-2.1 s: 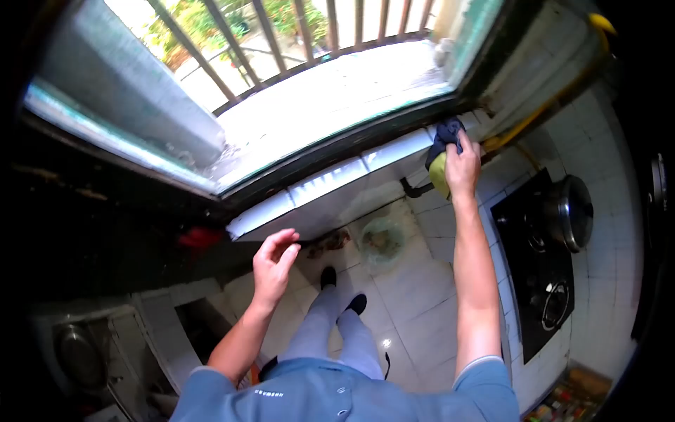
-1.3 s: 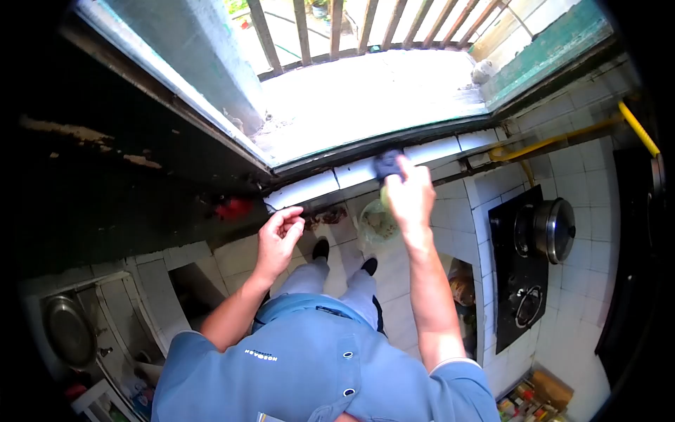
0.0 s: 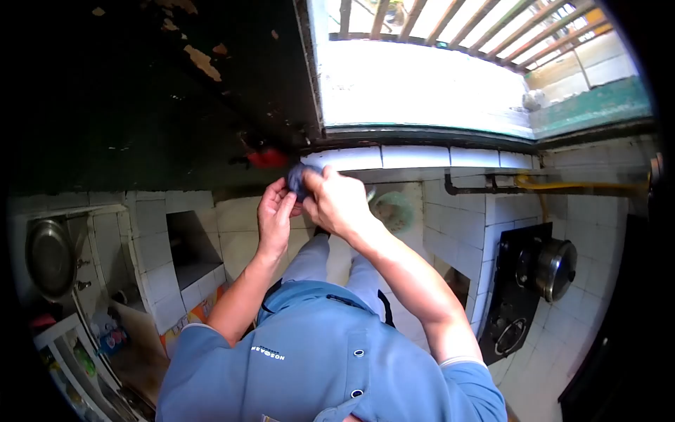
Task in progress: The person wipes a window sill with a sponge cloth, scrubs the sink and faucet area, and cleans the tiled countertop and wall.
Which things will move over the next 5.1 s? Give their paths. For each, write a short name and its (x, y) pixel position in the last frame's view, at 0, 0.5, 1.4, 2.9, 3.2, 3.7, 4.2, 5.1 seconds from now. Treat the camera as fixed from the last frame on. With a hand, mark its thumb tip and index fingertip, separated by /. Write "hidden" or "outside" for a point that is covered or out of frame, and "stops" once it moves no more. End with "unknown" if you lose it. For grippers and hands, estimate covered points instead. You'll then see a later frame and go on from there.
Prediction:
dark grey and yellow sponge cloth: (304, 180) (392, 167) (368, 174) (447, 306) (429, 327) (422, 349) (394, 343) (282, 380)
left hand: (293, 192)/(289, 178) (306, 199)/(306, 185) (299, 199)/(301, 190) (428, 256)/(448, 265) (427, 309)/(442, 316) (419, 383)/(417, 380) (384, 353)/(389, 345) (250, 378)/(255, 378)
right hand: (315, 191)/(317, 171) (395, 166)/(403, 155) (378, 186)/(382, 159) (475, 323)/(490, 308) (451, 329)/(467, 314) (444, 315)/(428, 304) (402, 346)/(408, 323) (315, 379)/(318, 359)

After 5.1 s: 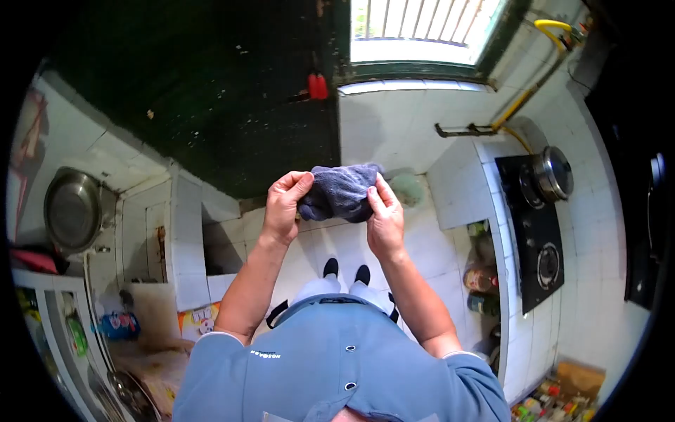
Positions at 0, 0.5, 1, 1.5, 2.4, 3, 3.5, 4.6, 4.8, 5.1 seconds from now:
dark grey and yellow sponge cloth: (340, 193) (218, 218) (133, 243) (129, 240) (131, 234) (125, 233) (128, 234) (129, 233) (131, 229) (134, 233)
left hand: (310, 176)/(314, 177) (185, 217)/(182, 205) (139, 244)/(132, 239) (114, 238)/(120, 241) (123, 229)/(128, 231) (120, 226)/(121, 228) (127, 223)/(126, 229) (121, 230)/(121, 237) (133, 214)/(131, 221) (131, 230)/(135, 234)
right hand: (372, 184)/(370, 167) (246, 206)/(251, 185) (135, 221)/(135, 231) (118, 231)/(121, 235) (105, 226)/(107, 221) (105, 225)/(108, 223) (127, 228)/(132, 240) (128, 219)/(135, 225) (128, 223)/(130, 236) (134, 230)/(136, 236)

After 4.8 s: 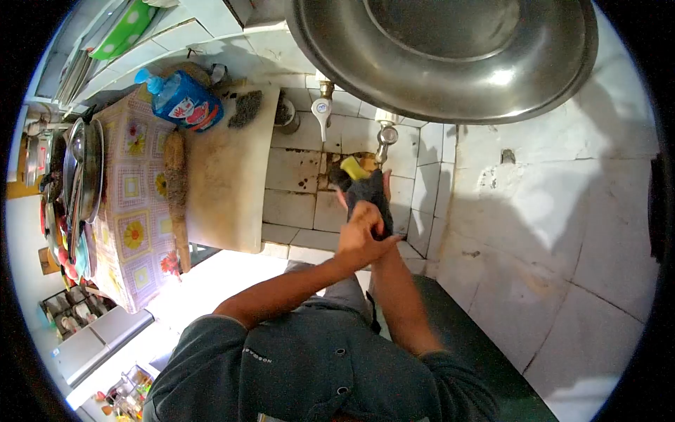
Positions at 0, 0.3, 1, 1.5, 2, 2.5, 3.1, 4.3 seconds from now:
dark grey and yellow sponge cloth: (365, 192) (362, 174) (357, 170) (355, 180) (358, 184) (359, 171) (384, 164) (369, 190)
left hand: (387, 224)/(374, 218) (368, 175)/(360, 178) (343, 161)/(347, 157) (362, 164)/(351, 165) (346, 161)/(347, 156) (346, 166)/(352, 161) (388, 169)/(383, 156) (376, 210)/(372, 202)
right hand: (384, 171)/(357, 170) (369, 173)/(359, 169) (389, 174)/(389, 170) (368, 164)/(357, 161) (371, 163)/(361, 161) (383, 171)/(401, 153) (372, 169)/(383, 160) (386, 164)/(363, 162)

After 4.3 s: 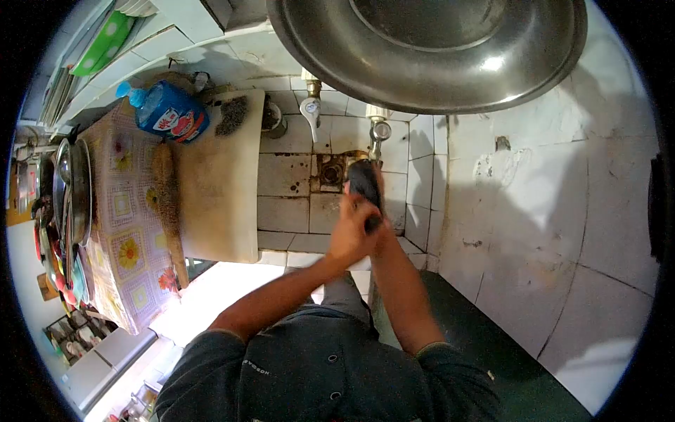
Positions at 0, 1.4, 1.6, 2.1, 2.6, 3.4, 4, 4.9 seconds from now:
dark grey and yellow sponge cloth: (364, 188) (359, 178) (353, 178) (351, 185) (343, 191) (336, 187) (345, 208) (317, 114)
left hand: (373, 207)/(368, 200) (363, 179)/(359, 182) (358, 170)/(357, 171) (335, 172)/(340, 175) (355, 197)/(356, 190) (313, 160)/(318, 158) (359, 198)/(359, 195) (290, 188)/(284, 180)
right hand: (378, 160)/(355, 160) (366, 170)/(354, 170) (369, 167)/(358, 166) (366, 186)/(356, 168) (378, 176)/(346, 178) (360, 176)/(351, 165) (369, 183)/(345, 183) (306, 117)/(328, 106)

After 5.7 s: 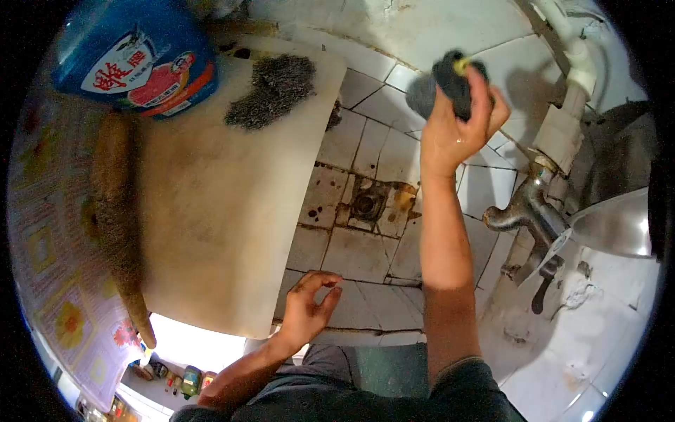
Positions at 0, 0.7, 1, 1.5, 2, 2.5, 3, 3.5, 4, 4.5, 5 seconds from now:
dark grey and yellow sponge cloth: (447, 88) (410, 38) (479, 44) (434, 9) (465, 20) (493, 40) outside (534, 13) outside outside hidden
left hand: (337, 289)/(337, 277) (337, 289)/(337, 280) (337, 291)/(339, 279) (336, 295)/(339, 284) (339, 296)/(342, 285) (337, 293)/(341, 285) (338, 293)/(341, 283) (336, 292)/(336, 283) (339, 293)/(338, 283) (347, 274)/(349, 243) unknown
right hand: (439, 82)/(463, 69) (425, 41)/(441, 18) (509, 29)/(537, 55) outside/(493, 18) outside/(507, 30) (518, 22)/(528, 47) outside outside/(569, 28) outside outside/(567, 9) unknown

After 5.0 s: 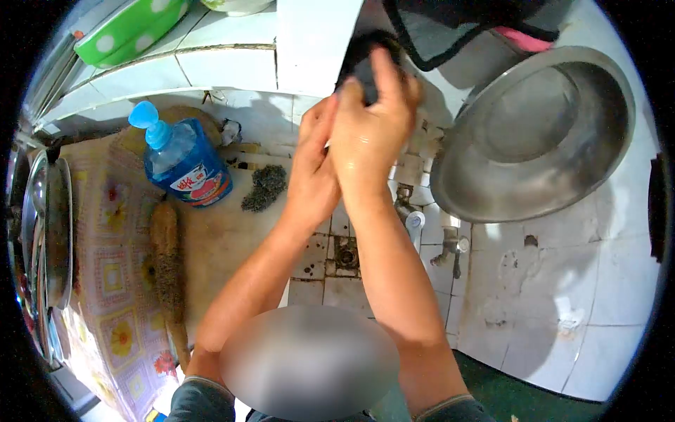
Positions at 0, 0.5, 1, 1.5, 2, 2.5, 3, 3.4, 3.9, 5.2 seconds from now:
dark grey and yellow sponge cloth: (365, 65) (359, 74) (301, 142) (296, 123) (310, 125) (396, 193) (441, 232) (459, 214) (455, 209) (449, 230)
left hand: (354, 136)/(346, 93) (368, 153)/(351, 111) (294, 177)/(276, 151) (299, 112)/(271, 103) (312, 100)/(292, 97) (363, 131)/(347, 123) (436, 221)/(436, 217) (467, 217)/(457, 202) (463, 208)/(452, 202) (456, 217)/(450, 217)
right hand: (360, 76)/(385, 54) (356, 90)/(370, 59) (302, 152)/(311, 137) (308, 132)/(311, 117) (343, 244)/(332, 230) (388, 280)/(384, 268) (426, 293)/(421, 287) (440, 299)/(437, 293) (436, 299)/(431, 292) (423, 311)/(424, 305)

